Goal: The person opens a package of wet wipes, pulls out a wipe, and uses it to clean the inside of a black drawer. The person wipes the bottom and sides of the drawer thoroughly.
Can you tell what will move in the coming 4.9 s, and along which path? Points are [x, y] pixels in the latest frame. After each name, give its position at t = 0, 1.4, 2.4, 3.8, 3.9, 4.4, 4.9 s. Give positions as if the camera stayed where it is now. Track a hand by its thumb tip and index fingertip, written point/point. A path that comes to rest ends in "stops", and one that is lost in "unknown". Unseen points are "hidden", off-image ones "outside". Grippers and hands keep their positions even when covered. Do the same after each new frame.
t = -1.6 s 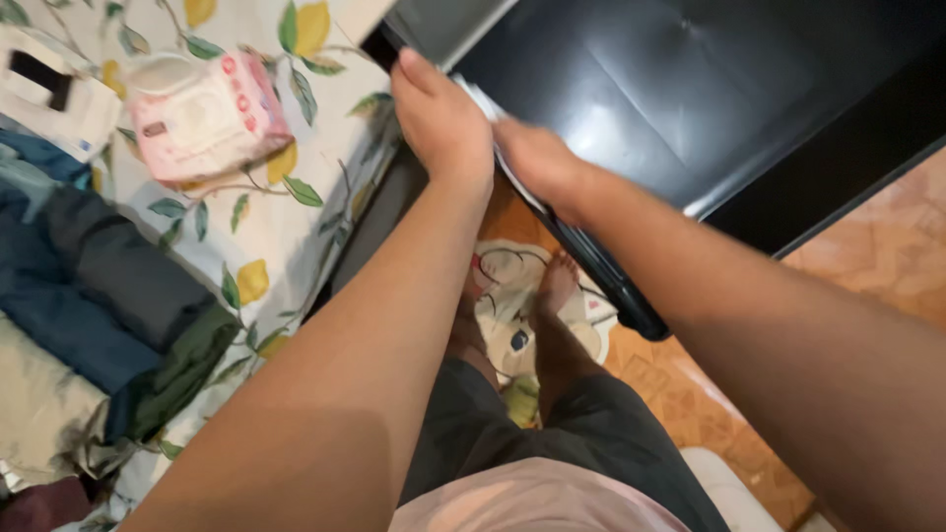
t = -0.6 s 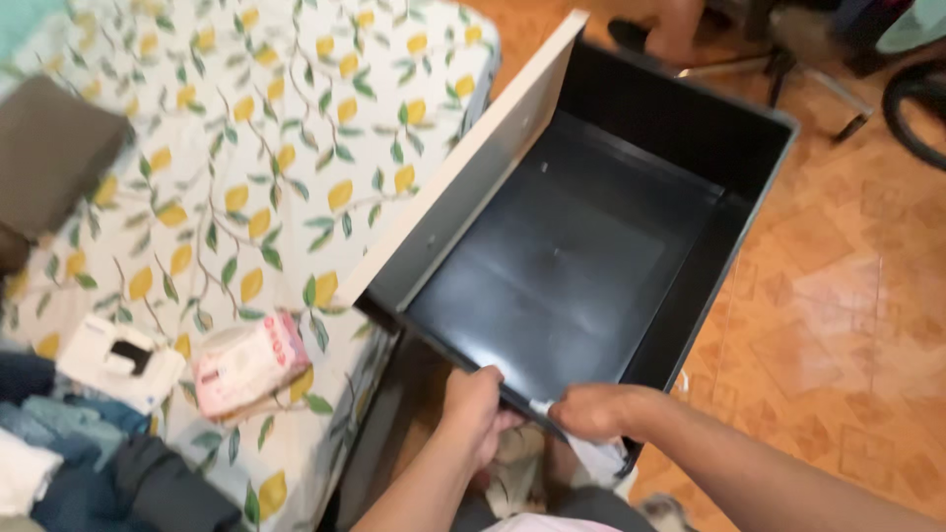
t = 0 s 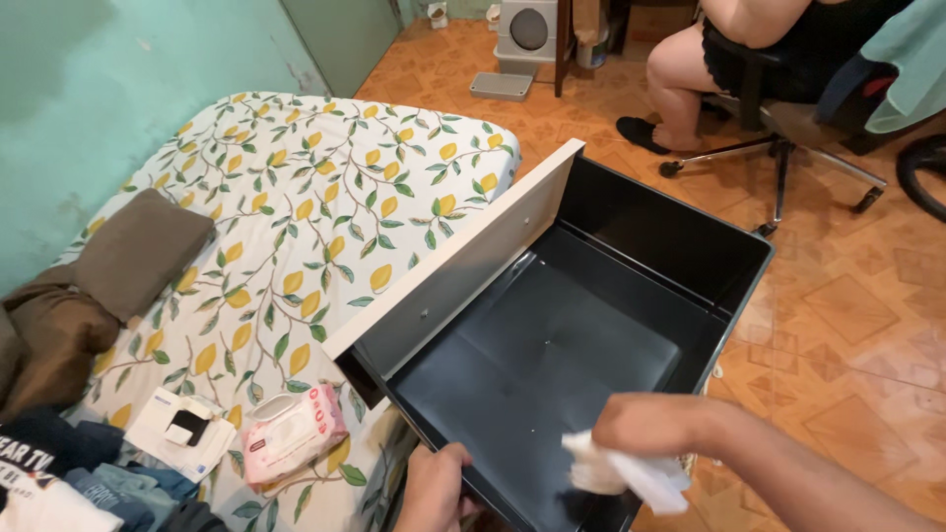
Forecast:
black drawer with cream front: [559, 332] [543, 330] [552, 319] [603, 309] [597, 310] [591, 313] [587, 318]
white wet wipe: [628, 470] [632, 396] [642, 410] [574, 471] [598, 455] [570, 475] [570, 460]
left hand: [466, 451]/[472, 429] [477, 463]/[466, 439] [447, 435]/[443, 407] [416, 339]/[399, 329] [409, 344]/[390, 336] [399, 354]/[383, 350] [400, 355]/[380, 352]
right hand: [600, 448]/[623, 467] [617, 462]/[639, 454] [625, 452]/[647, 447] [548, 506]/[545, 472] [585, 508]/[576, 470] outside/[553, 485] [558, 506]/[557, 489]

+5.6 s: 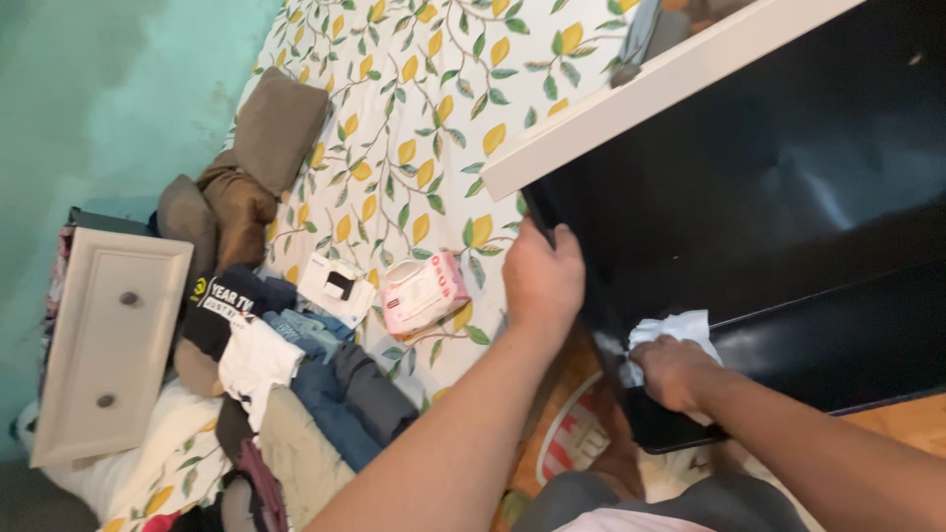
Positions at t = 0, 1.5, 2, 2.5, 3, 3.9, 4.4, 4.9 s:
black drawer with cream front: [754, 207] [787, 211] [850, 208] [867, 173] [876, 164] [773, 208] [715, 227] [725, 232]
white wet wipe: [673, 343] [695, 339] [835, 367] outside outside [742, 269] [776, 227] [660, 245]
left hand: [564, 225]/[545, 225] [564, 226]/[541, 217] [569, 231]/[547, 220] [578, 212]/[559, 192] [597, 188]/[572, 171] [550, 262]/[537, 265] [536, 274]/[522, 272] [600, 297]/[579, 287]
right hand: [654, 382]/[633, 357] [675, 383]/[659, 362] [793, 422]/[785, 395] outside outside [731, 305]/[698, 288] [744, 283]/[735, 241] [659, 299]/[623, 259]

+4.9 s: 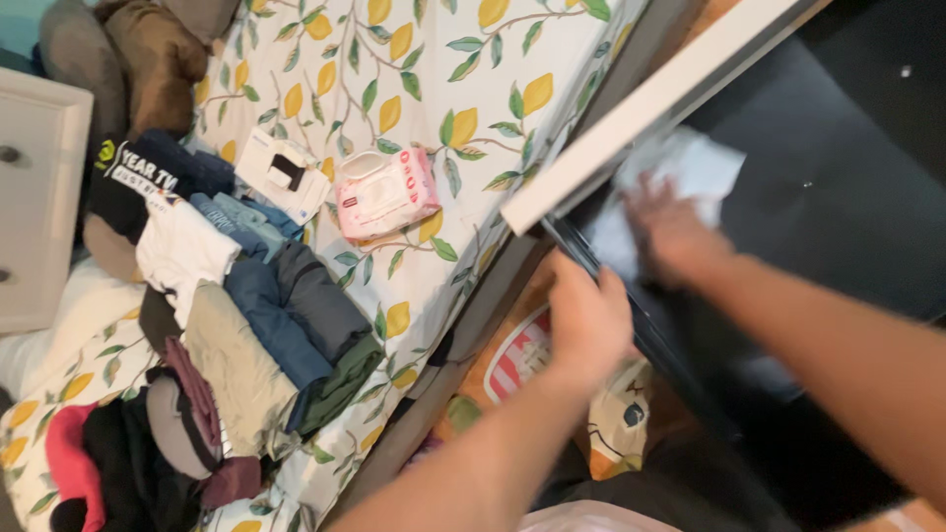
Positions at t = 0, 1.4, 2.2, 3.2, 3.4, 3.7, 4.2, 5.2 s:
black drawer with cream front: [783, 207] [800, 196] [817, 217] [805, 199] [795, 195] [804, 192] [860, 224] [860, 224]
white wet wipe: [668, 195] [656, 215] [878, 71] [857, 21] [851, 37] [921, 36] [877, 133] [935, 201]
tiny pink scrap: [905, 69] [905, 69] [905, 69] [905, 69] hidden hidden hidden [883, 178]
left hand: [601, 258]/[576, 240] [619, 205]/[603, 159] [671, 187]/[664, 99] [687, 159]/[681, 102] [685, 154]/[676, 98] [680, 151]/[668, 96] [885, 185]/[919, 150] [886, 183]/[884, 169]
right hand: [651, 257]/[621, 203] [656, 259]/[611, 227] [798, 134]/[823, 67] [773, 70]/[817, 13] [809, 45]/outside [903, 88]/[931, 43] [848, 153]/[846, 137] [942, 224]/[922, 194]

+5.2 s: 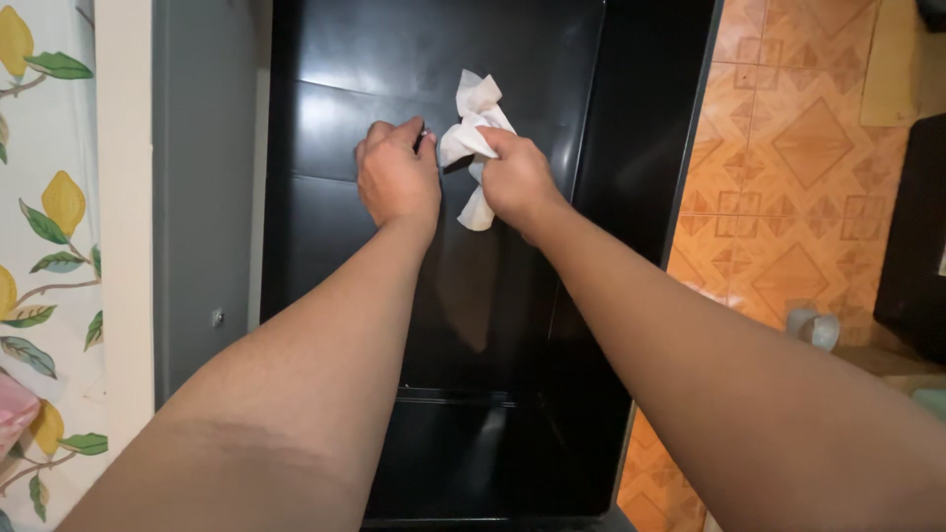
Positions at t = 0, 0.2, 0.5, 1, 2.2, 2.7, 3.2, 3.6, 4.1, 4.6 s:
black drawer with cream front: [421, 222] [421, 222] [421, 222] [421, 222] [421, 222] [421, 222] [442, 195] [488, 213] [489, 220] [464, 193]
white wet wipe: [477, 140] [473, 147] [466, 141] [389, 300] outside outside outside outside outside [335, 348]
tiny pink scrap: [427, 134] hidden hidden hidden hidden hidden outside stops
left hand: [431, 140]/[421, 124] [430, 145]/[427, 144] [413, 141]/[404, 142] [150, 384]/[129, 335] outside outside outside outside outside outside
right hand: [494, 163]/[467, 135] [487, 168]/[465, 139] [482, 174]/[461, 138] [393, 319]/[360, 313] outside outside outside outside outside/[332, 449] [333, 367]/[332, 294]

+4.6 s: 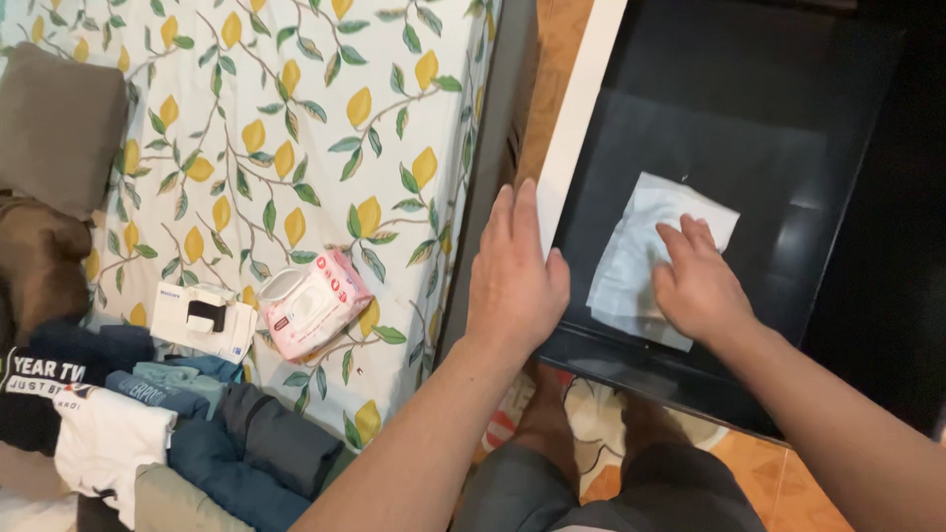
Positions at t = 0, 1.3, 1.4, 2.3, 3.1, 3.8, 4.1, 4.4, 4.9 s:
black drawer with cream front: [732, 192] [705, 193] [718, 196] [673, 203] [693, 218] [692, 202] [682, 199] [672, 203] [663, 198]
white wet wipe: [661, 259] [685, 167] [722, 194] [729, 228] [739, 264] [617, 208] [618, 150] [631, 81] [640, 37]
left hand: [550, 255]/[521, 184] [590, 161]/[556, 129] [591, 167]/[559, 133] [576, 178]/[550, 157] [621, 110]/[592, 97] [576, 98]/[569, 89] [578, 99]/[566, 96] [581, 98]/[562, 93] [579, 96]/[559, 92]
right hand: [662, 267]/[663, 226] [641, 209]/[647, 155] [666, 226]/[682, 171] [706, 269]/[700, 196] [689, 305]/[709, 228] [578, 252]/[585, 175] [575, 199]/[589, 118] [583, 133]/[600, 50] [598, 78]/[617, 9]

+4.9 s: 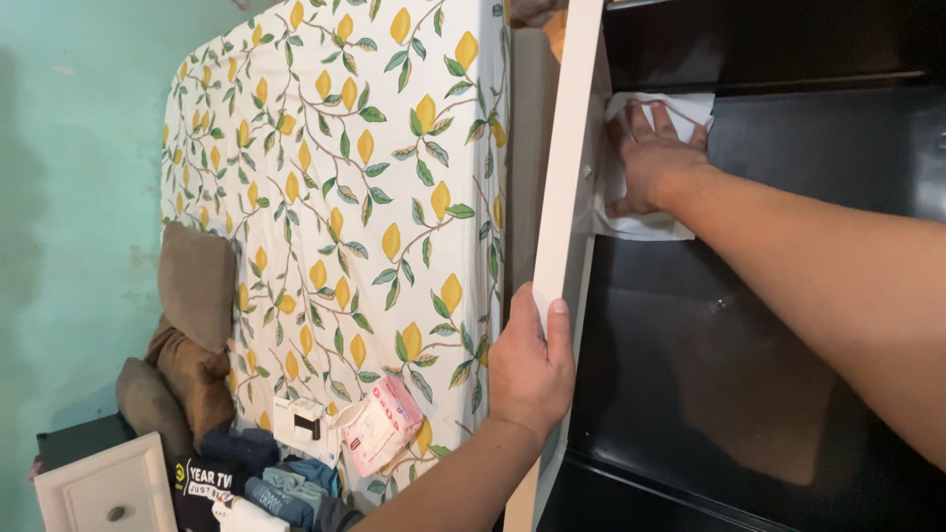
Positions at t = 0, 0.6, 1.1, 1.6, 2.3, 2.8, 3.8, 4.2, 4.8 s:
black drawer with cream front: [739, 296] [804, 310] [810, 314] [809, 304] [816, 315] [809, 314] [817, 305] [797, 290] [745, 293]
white wet wipe: [653, 166] [869, 171] [894, 184] [898, 185] [845, 382] [856, 236] [872, 175] [802, 159] [642, 201]
left hand: [558, 303]/[544, 287] [563, 301]/[542, 293] [583, 294]/[557, 283] [584, 293]/[558, 282] [586, 297]/[560, 285] [585, 298]/[557, 288] [583, 302]/[550, 291] [577, 299]/[543, 284] [565, 294]/[538, 283]
right hand: [611, 218]/[622, 138] [792, 220]/[841, 102] [827, 197]/[945, 106] [832, 198]/outside [768, 410]/[873, 331] [787, 297]/[842, 183] [789, 243]/[827, 117] [744, 240]/[746, 121] [648, 270]/[593, 191]

